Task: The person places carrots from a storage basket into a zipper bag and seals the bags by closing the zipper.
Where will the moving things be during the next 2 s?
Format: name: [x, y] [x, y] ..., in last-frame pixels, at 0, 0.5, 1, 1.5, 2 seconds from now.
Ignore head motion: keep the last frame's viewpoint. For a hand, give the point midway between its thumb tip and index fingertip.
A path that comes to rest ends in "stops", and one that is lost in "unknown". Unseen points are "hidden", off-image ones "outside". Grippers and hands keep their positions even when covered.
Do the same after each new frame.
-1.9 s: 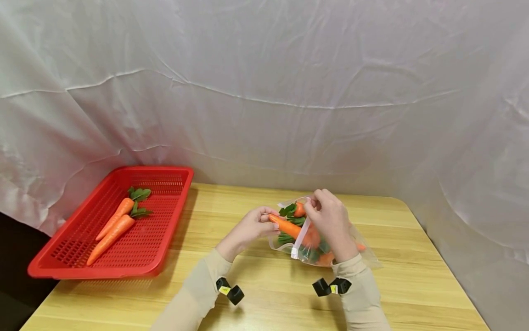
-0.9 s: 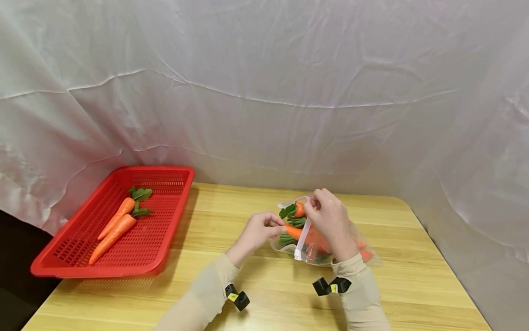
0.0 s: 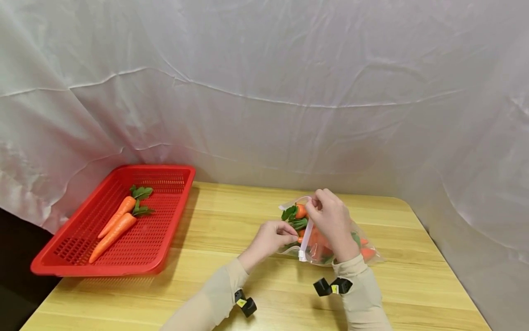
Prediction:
left hand: [299, 237] [287, 233] [274, 228] [259, 220] [242, 208]

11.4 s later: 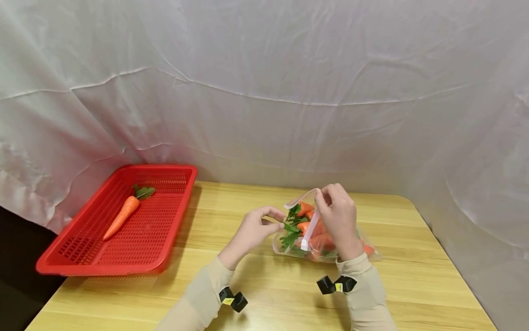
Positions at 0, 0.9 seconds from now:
left hand: [285, 222] [224, 204]

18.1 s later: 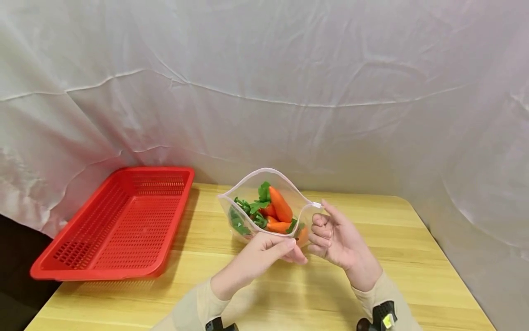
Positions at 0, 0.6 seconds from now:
clear zipper bag: [269, 211] [253, 225]
left hand: [302, 249] [292, 231]
right hand: [324, 214] [298, 236]

